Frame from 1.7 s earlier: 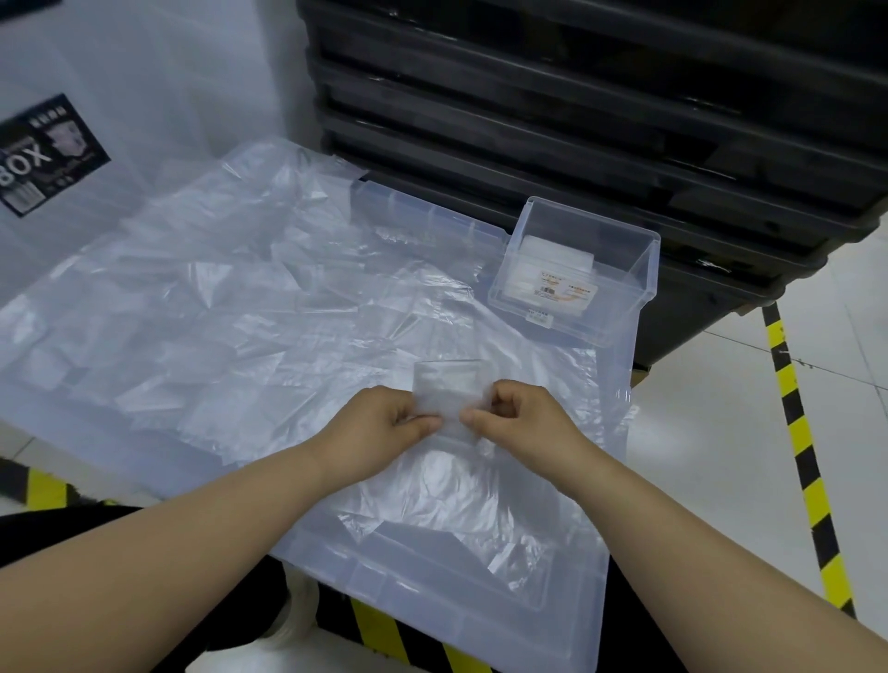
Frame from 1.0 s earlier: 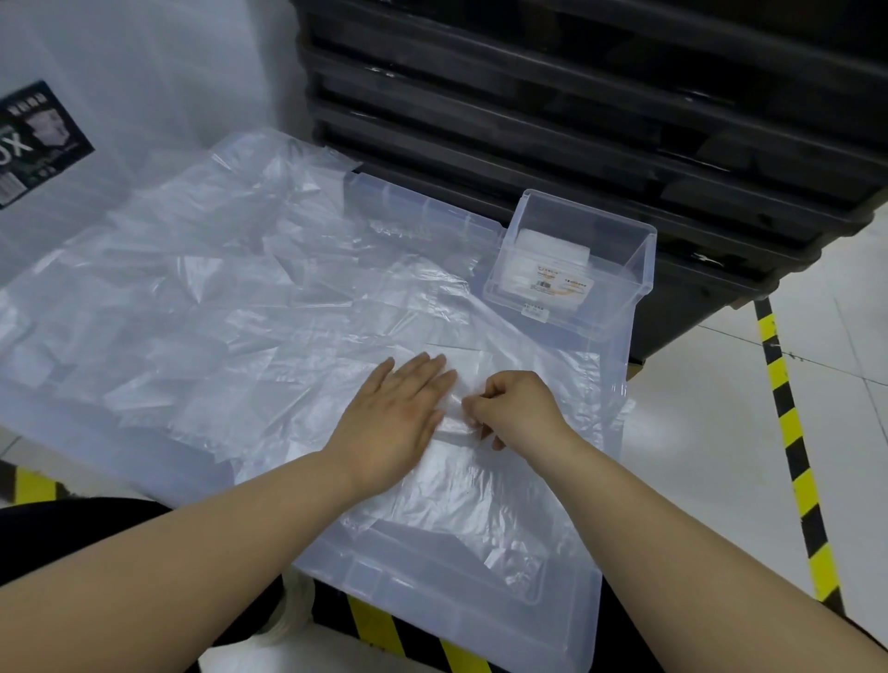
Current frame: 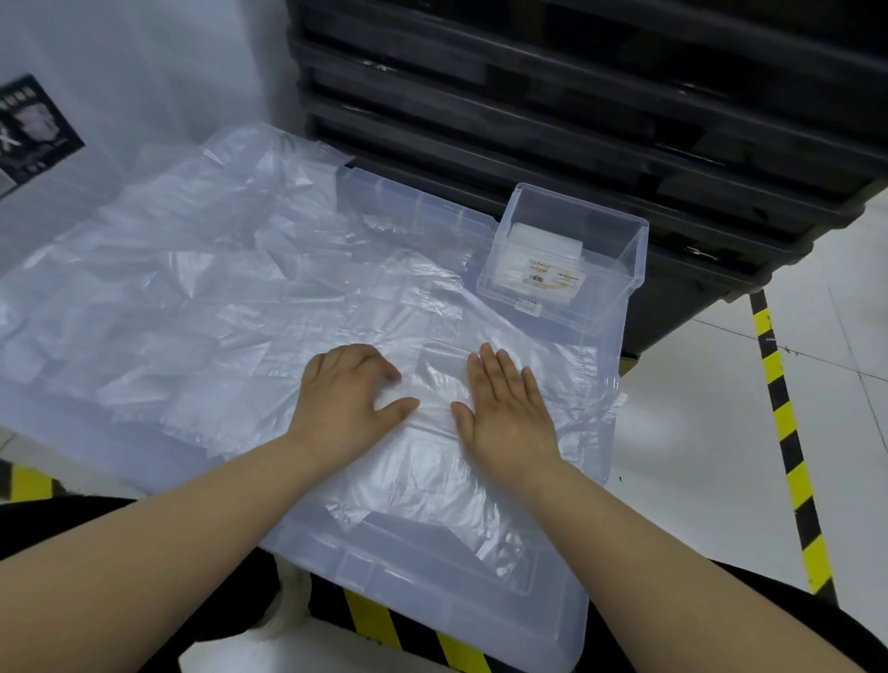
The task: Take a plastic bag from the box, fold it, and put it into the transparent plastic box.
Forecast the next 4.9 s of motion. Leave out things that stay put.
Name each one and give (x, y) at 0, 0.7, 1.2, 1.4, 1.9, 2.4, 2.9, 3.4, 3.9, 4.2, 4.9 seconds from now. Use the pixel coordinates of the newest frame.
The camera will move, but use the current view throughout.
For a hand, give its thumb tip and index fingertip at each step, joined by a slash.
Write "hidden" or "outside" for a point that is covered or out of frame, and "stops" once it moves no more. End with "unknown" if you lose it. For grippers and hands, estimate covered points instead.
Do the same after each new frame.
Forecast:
translucent plastic bag: (438, 394) (439, 392) (452, 385) (446, 387) (446, 401) (445, 394) (462, 361) (563, 251) (560, 238) (545, 245) (540, 252)
left hand: (431, 390)/(401, 366) (411, 392)/(392, 401) (448, 395)/(461, 332) (450, 372)/(439, 324) (452, 423)/(452, 335) (456, 421)/(423, 322) (432, 344)/(427, 358) (475, 249)/(482, 213) (502, 269)/(504, 222) stops
right hand: (454, 393)/(472, 341) (454, 393)/(472, 341) (460, 401)/(468, 339) (455, 391)/(466, 340) (443, 384)/(458, 346) (458, 377)/(479, 380) (471, 339)/(461, 330) (596, 247)/(595, 246) (592, 210)/(580, 213) (562, 234)/(558, 228) (543, 232)/(531, 219)

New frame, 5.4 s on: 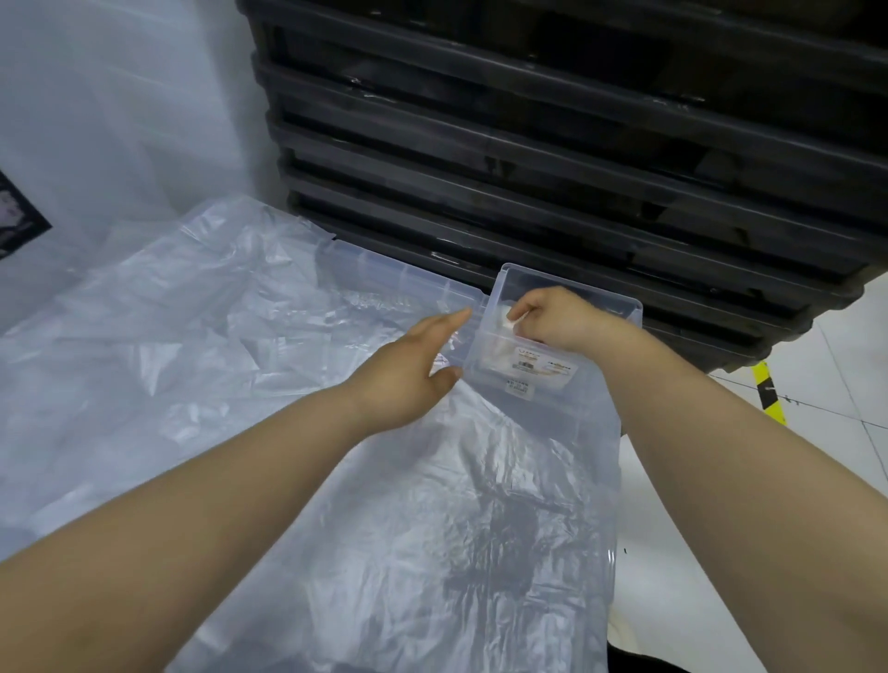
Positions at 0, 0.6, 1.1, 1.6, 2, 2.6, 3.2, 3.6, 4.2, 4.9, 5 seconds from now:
translucent plastic bag: hidden (395, 561) (381, 574) (391, 564) (399, 559) (401, 544) (424, 541) (412, 541) (419, 538) (395, 518) (392, 512)
left hand: (463, 361)/(473, 299) (353, 655)/(377, 540) outside/(341, 625) (343, 616)/(345, 622) (308, 535)/(304, 571) (385, 561)/(392, 518) (394, 565)/(377, 517) (395, 566)/(368, 521) (346, 530)/(365, 485) (266, 469)/(272, 487) (257, 462)/(254, 436)
right hand: (515, 322)/(499, 316) (396, 629)/(391, 525) outside/(403, 664) (394, 628)/(405, 620) (485, 561)/(498, 594) (492, 532)/(501, 552) (519, 516)/(535, 474) (424, 584)/(447, 522) (529, 507)/(497, 495) (519, 497)/(531, 526) (516, 497)/(526, 524)

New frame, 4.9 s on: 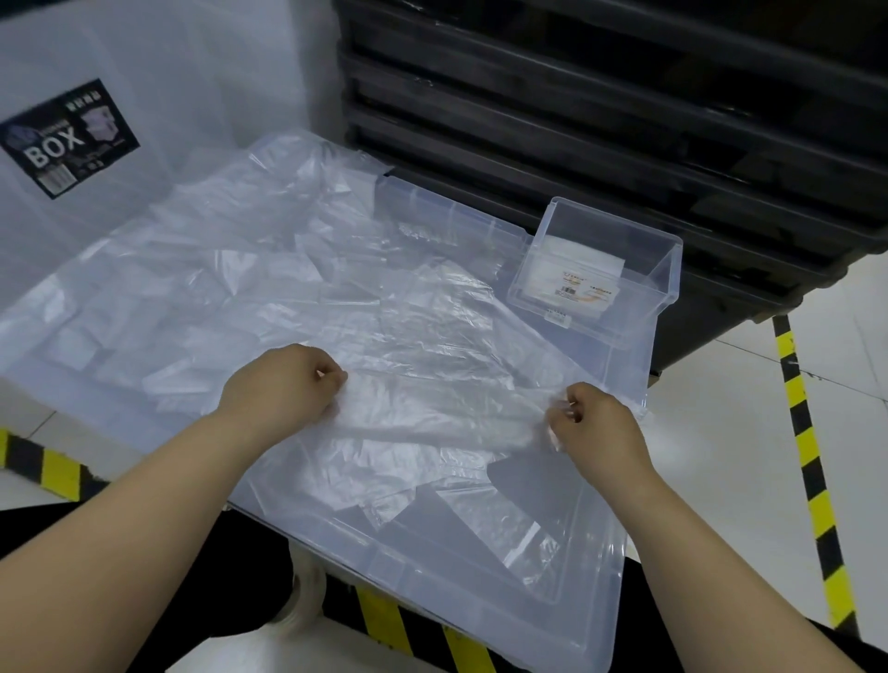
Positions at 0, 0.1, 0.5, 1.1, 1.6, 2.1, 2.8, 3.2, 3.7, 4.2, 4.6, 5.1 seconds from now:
translucent plastic bag: (447, 409) (444, 405) (437, 409) (405, 395) (437, 407) (444, 412) (455, 414) (458, 400) (456, 423) (434, 449) (436, 442) (432, 448)
left hand: (338, 359)/(341, 377) (330, 352)/(324, 335) (333, 364)/(325, 355) (326, 327)/(334, 325) (426, 393)/(430, 373) (415, 431)/(391, 344) (419, 392)/(401, 372) (432, 374)/(418, 385) (446, 412)/(438, 391) (381, 450)/(423, 410) (397, 457)/(417, 439) (428, 442)/(409, 469)
right hand: (556, 404)/(569, 423) (554, 403)/(564, 421) (544, 407)/(564, 359) (482, 433)/(462, 366) (479, 434)/(460, 365) (507, 440)/(505, 361) (491, 419)/(508, 360) (509, 391)/(519, 326) (457, 483)/(440, 408) (457, 475)/(436, 471) (451, 461)/(439, 461) (443, 488)/(437, 480)

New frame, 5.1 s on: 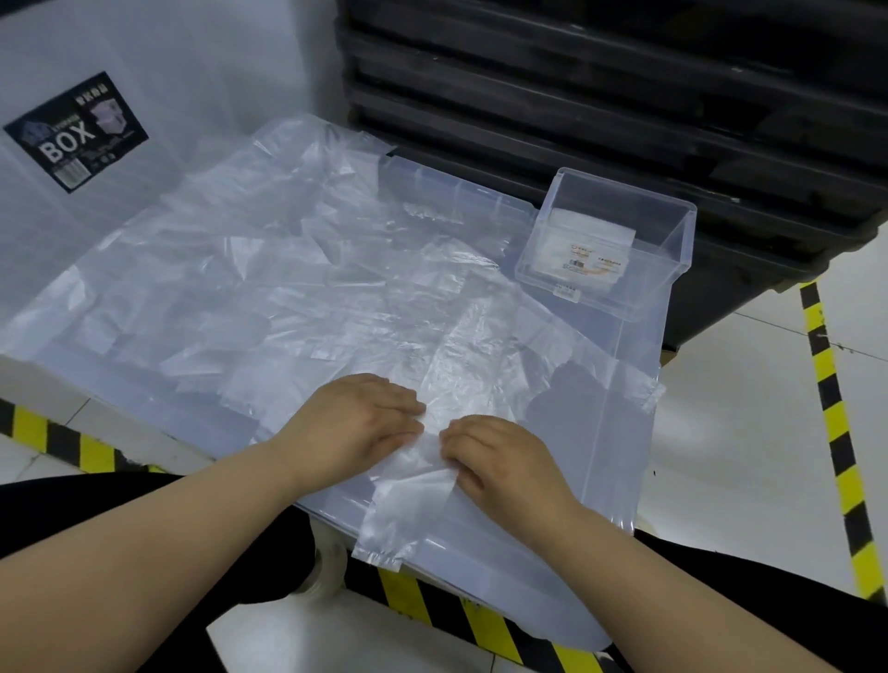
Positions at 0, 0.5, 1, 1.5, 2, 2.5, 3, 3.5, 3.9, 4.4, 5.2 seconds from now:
translucent plastic bag: (440, 423) (449, 427) (444, 411) (445, 378) (451, 385) (453, 398) (445, 406) (448, 408) (437, 402) (424, 390) (429, 397)
left hand: (434, 415)/(418, 444) (392, 479)/(437, 432) (413, 403)/(426, 422) (420, 344)/(422, 354) (446, 415)/(439, 422) (441, 411)/(432, 421) (433, 425)/(443, 383) (433, 394)/(442, 407) (413, 377)/(418, 406) (397, 389)/(398, 356) (418, 400)/(411, 341)
right hand: (452, 461)/(445, 454) (465, 454)/(453, 451) (462, 421)/(454, 434) (459, 370)/(464, 392) (460, 365)/(474, 389) (467, 398)/(474, 376) (460, 401)/(450, 402) (436, 427)/(436, 400) (455, 397)/(469, 404) (445, 352)/(443, 367) (461, 385)/(467, 347)

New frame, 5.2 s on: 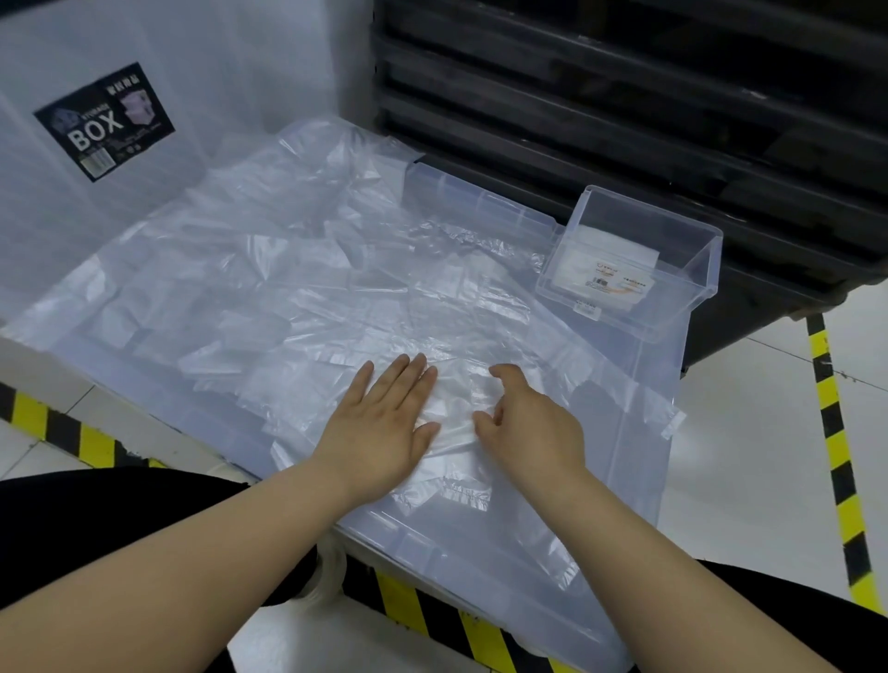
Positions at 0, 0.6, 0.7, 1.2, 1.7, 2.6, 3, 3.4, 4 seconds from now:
translucent plastic bag: (450, 409) (446, 410) (448, 406) (451, 397) (473, 343) (663, 219) (636, 230) (612, 244) (612, 253)
left hand: (445, 414)/(433, 352) (444, 401)/(433, 342) (449, 383)/(437, 334) (429, 383)/(422, 359) (454, 332)/(446, 336) (568, 254)/(568, 219) (578, 259)/(573, 215) stops
right hand: (481, 399)/(488, 361) (468, 417)/(465, 349) (464, 406)/(472, 363) (461, 423)/(467, 413) (463, 370)/(508, 314) (686, 225)/(690, 227) (659, 233)/(651, 238) (635, 242)/(636, 249) (599, 243)/(591, 237)

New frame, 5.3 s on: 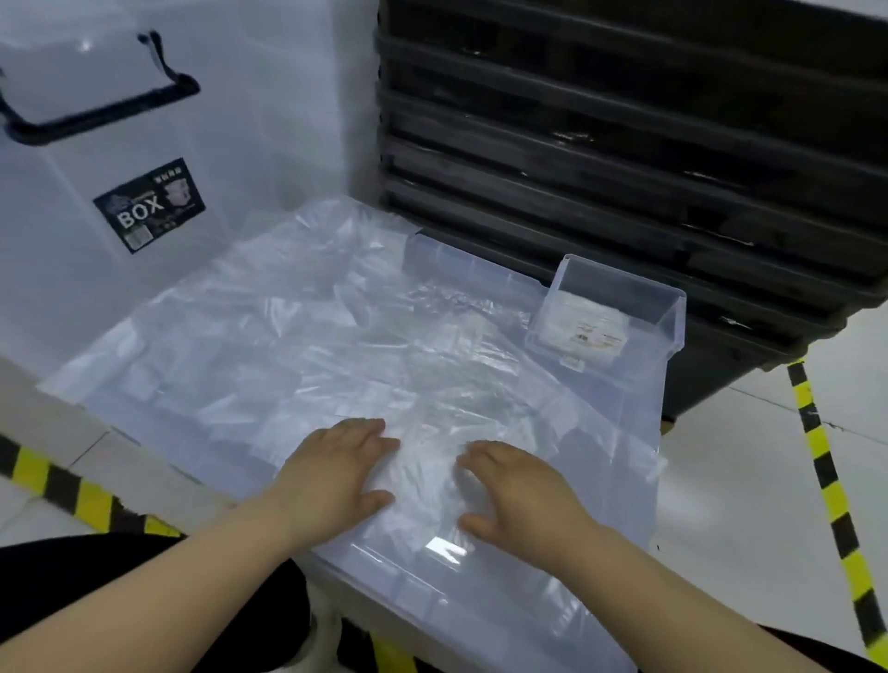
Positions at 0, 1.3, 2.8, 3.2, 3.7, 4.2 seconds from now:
translucent plastic bag: (430, 465) (441, 460) (453, 454) (464, 451) (457, 451) (466, 447)
left hand: (404, 495)/(409, 423) (417, 474)/(429, 470) (370, 425)/(360, 444) (451, 439)/(435, 444) (453, 463)/(423, 471) (435, 503)/(444, 401)
right hand: (449, 501)/(443, 435) (487, 499)/(463, 439) (536, 455)/(537, 472) (526, 445)/(543, 463) (454, 448)/(474, 440) (524, 465)/(499, 402)

